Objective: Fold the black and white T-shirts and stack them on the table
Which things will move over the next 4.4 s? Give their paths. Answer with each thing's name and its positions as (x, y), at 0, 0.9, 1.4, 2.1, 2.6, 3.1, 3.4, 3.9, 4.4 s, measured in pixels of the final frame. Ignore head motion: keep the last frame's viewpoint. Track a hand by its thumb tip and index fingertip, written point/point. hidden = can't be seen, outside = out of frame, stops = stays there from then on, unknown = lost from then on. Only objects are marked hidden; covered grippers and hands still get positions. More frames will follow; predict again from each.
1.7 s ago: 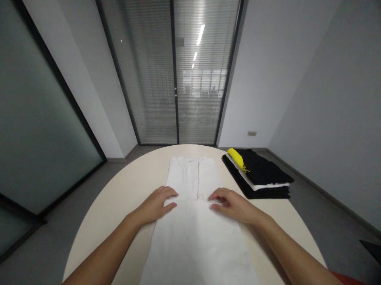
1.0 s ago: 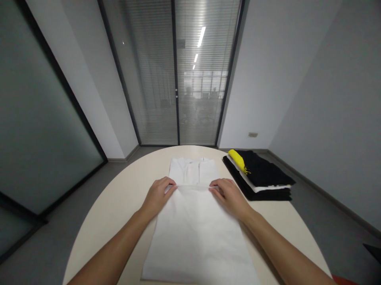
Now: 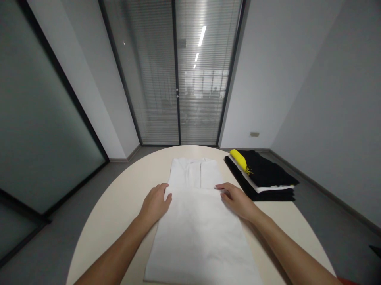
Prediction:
white T-shirt: (196, 221) (198, 226) (198, 226) stops
left hand: (169, 193)/(169, 186) (168, 210)/(166, 213) (170, 189)/(171, 188) (169, 193)/(171, 186) (167, 195)/(169, 189) (166, 209)/(168, 207) (165, 206)/(169, 205) (170, 192)/(172, 186) (168, 189)/(170, 184)
right hand: (223, 194)/(216, 188) (224, 209)/(222, 208) (217, 188)/(214, 187) (220, 190)/(218, 188) (221, 191)/(216, 188) (226, 203)/(220, 200) (228, 205)/(222, 202) (220, 190)/(216, 186) (222, 188)/(217, 184)

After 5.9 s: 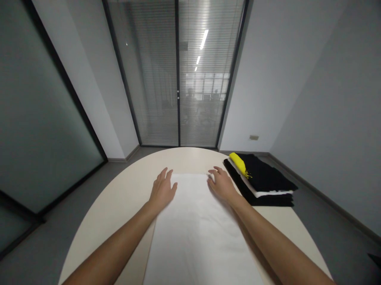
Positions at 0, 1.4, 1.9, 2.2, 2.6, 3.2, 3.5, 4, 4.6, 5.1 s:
white T-shirt: (195, 226) (194, 205) (194, 205) (194, 205) (195, 205) (195, 202) (195, 203) (195, 224) (195, 232) (195, 232)
left hand: (175, 183)/(173, 172) (190, 185)/(190, 177) (187, 185)/(188, 177) (187, 186)/(187, 177) (188, 187)/(187, 177) (189, 188)/(188, 179) (179, 179)/(182, 176) (175, 181)/(177, 180) (170, 184)/(171, 178) (169, 184)/(169, 177)
right hand: (210, 179)/(208, 172) (192, 180)/(192, 173) (196, 180)/(194, 173) (194, 181)/(195, 173) (195, 185)/(195, 175) (196, 232)/(192, 223) (196, 251)/(195, 241) outside (193, 214)/(189, 196) (212, 189)/(212, 181)

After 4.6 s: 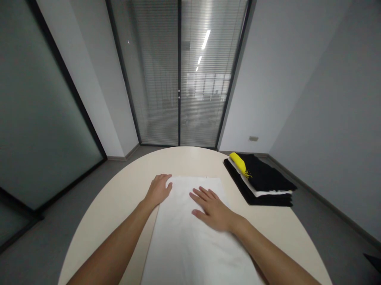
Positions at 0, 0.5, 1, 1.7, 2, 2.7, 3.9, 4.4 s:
white T-shirt: (195, 230) (195, 229) (195, 230) (195, 227) (196, 223) (197, 207) (197, 221) (197, 220)
left hand: (170, 183)/(172, 176) (170, 182)/(169, 175) (168, 184)/(168, 180) (173, 180)/(172, 176) (174, 173)/(170, 173) (171, 168)/(169, 165) (155, 241)/(161, 231) (163, 192)/(168, 193)
right hand: (194, 212)/(189, 194) (213, 188)/(213, 180) (218, 183)/(218, 182) (219, 180)/(218, 180) (220, 177)/(223, 175) (231, 175)/(227, 173) (248, 242)/(234, 232) (229, 211)/(230, 215)

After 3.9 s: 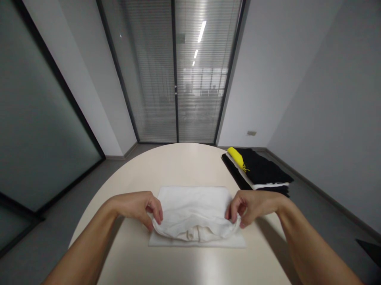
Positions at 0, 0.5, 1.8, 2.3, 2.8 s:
left hand: (154, 236)/(160, 227) (161, 189)/(167, 190) (188, 212)/(190, 190) (191, 226)/(194, 193) (186, 206)/(191, 191)
right hand: (245, 234)/(232, 225) (226, 204)/(228, 209) (197, 211)/(191, 189) (200, 227)/(193, 199) (197, 235)/(187, 235)

